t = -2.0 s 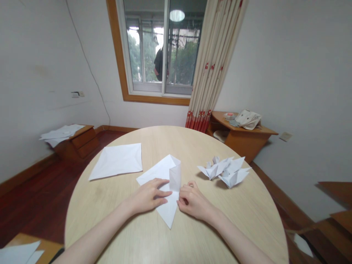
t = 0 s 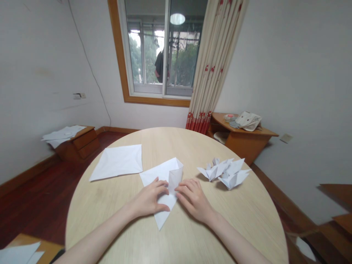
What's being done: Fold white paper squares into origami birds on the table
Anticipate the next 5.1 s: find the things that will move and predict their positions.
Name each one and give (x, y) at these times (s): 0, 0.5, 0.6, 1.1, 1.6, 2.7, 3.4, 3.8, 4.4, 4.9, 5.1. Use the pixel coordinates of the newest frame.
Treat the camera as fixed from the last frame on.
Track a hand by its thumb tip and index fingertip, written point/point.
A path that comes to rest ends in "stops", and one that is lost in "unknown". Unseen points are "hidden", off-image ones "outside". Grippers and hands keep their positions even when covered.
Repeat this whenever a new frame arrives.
white paper square with creases: (166, 185) (170, 184) (171, 183) (171, 183) (168, 180) (173, 181) (175, 181) stops
left hand: (171, 212)/(170, 197) (171, 219)/(170, 196) (171, 221)/(172, 197) (171, 237)/(176, 196) (169, 207)/(170, 187) (167, 188)/(163, 172) (168, 194)/(170, 172) stops
right hand: (179, 193)/(175, 192) (181, 189)/(174, 182) (182, 188)/(176, 183) (182, 189)/(185, 191) (180, 190)/(184, 194) (178, 193)/(180, 198) (180, 198)/(179, 197) (179, 202)/(181, 199) (180, 205)/(181, 202) (177, 194)/(180, 196) (178, 193)/(180, 196)

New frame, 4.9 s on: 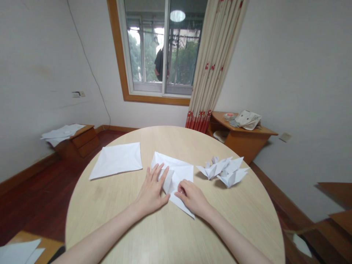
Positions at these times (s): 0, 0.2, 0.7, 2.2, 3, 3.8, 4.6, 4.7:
left hand: (166, 192)/(169, 168) (167, 192)/(169, 168) (167, 192)/(169, 167) (167, 189)/(164, 163) (167, 189)/(164, 163) (167, 188)/(161, 163) (165, 187)/(163, 166) (164, 187)/(168, 170)
right hand: (176, 192)/(179, 194) (177, 191)/(179, 194) (176, 192)/(178, 193) (174, 206)/(182, 205) (180, 221)/(184, 205) (179, 213)/(183, 202) (179, 193)/(174, 183) (179, 193)/(173, 183)

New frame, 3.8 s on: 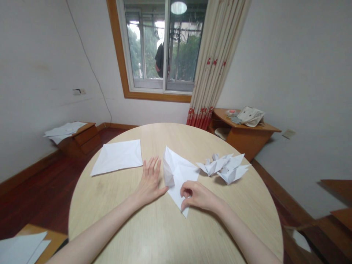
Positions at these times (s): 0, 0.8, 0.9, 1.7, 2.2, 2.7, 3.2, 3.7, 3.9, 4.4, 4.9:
white paper square with creases: (178, 177) (175, 177) (174, 177) (173, 177) (171, 178) (170, 179) (171, 180) (173, 180) (173, 179) stops
left hand: (168, 185)/(161, 160) (165, 183)/(163, 162) (164, 183)/(168, 167) (167, 188)/(170, 182) (162, 186)/(169, 177) (159, 182)/(168, 179) (157, 189)/(166, 191) (172, 214)/(166, 192) (173, 216)/(166, 194) (169, 203)/(164, 197) (169, 201)/(163, 198)
right hand: (179, 208)/(183, 198) (179, 189)/(174, 180) (179, 190)/(173, 180) (178, 189)/(173, 180) (177, 192)/(171, 182) (177, 198)/(171, 188) (181, 217)/(171, 190) (184, 209)/(176, 193) (183, 204)/(176, 196) (188, 214)/(178, 194) (193, 192)/(194, 198)

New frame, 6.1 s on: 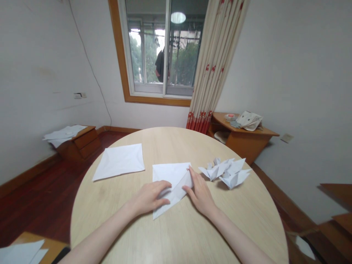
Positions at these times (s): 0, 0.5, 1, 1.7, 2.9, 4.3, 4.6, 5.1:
left hand: (170, 202)/(172, 188) (169, 204)/(175, 197) (172, 204)/(176, 194) (172, 205)/(174, 196) (172, 204)/(174, 193) stops
right hand: (185, 185)/(190, 166) (184, 184)/(186, 167) (181, 191)/(182, 170) (183, 188)/(183, 169) (183, 189)/(186, 192) (176, 213)/(181, 213) (175, 221)/(179, 220) (176, 219)/(181, 215)

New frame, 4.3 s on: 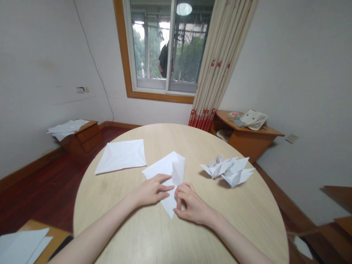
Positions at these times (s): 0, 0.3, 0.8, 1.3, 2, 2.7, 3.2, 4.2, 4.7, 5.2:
white paper square with creases: (169, 179) (169, 179) (169, 179) (169, 179) (173, 178) (174, 175) (176, 176) (177, 183) stops
left hand: (168, 195)/(176, 188) (168, 195)/(175, 189) (168, 195)/(175, 189) (173, 199)/(173, 190) (173, 226)/(178, 192) (169, 191)/(174, 181) (164, 176)/(162, 165) (172, 187)/(163, 162) (169, 188)/(164, 162) (168, 191)/(166, 163)
right hand: (177, 209)/(181, 209) (175, 217)/(180, 215) (176, 214)/(182, 210) (183, 188)/(181, 188) (187, 188)/(187, 188) (188, 187)/(189, 191) (190, 184)/(191, 190) (179, 191)/(180, 198) (176, 196)/(177, 197) (178, 197)/(178, 197)

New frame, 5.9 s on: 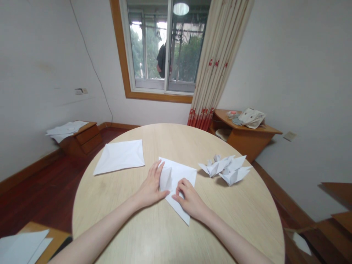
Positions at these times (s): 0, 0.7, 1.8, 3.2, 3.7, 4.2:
left hand: (169, 191)/(165, 163) (169, 191)/(162, 160) (170, 190)/(164, 160) (170, 190)/(164, 161) (171, 188)/(164, 161) (165, 183)/(169, 166)
right hand: (174, 196)/(177, 197) (174, 195)/(176, 197) (172, 211)/(176, 211) (175, 227)/(181, 219) (174, 201)/(181, 202) (183, 185)/(179, 184)

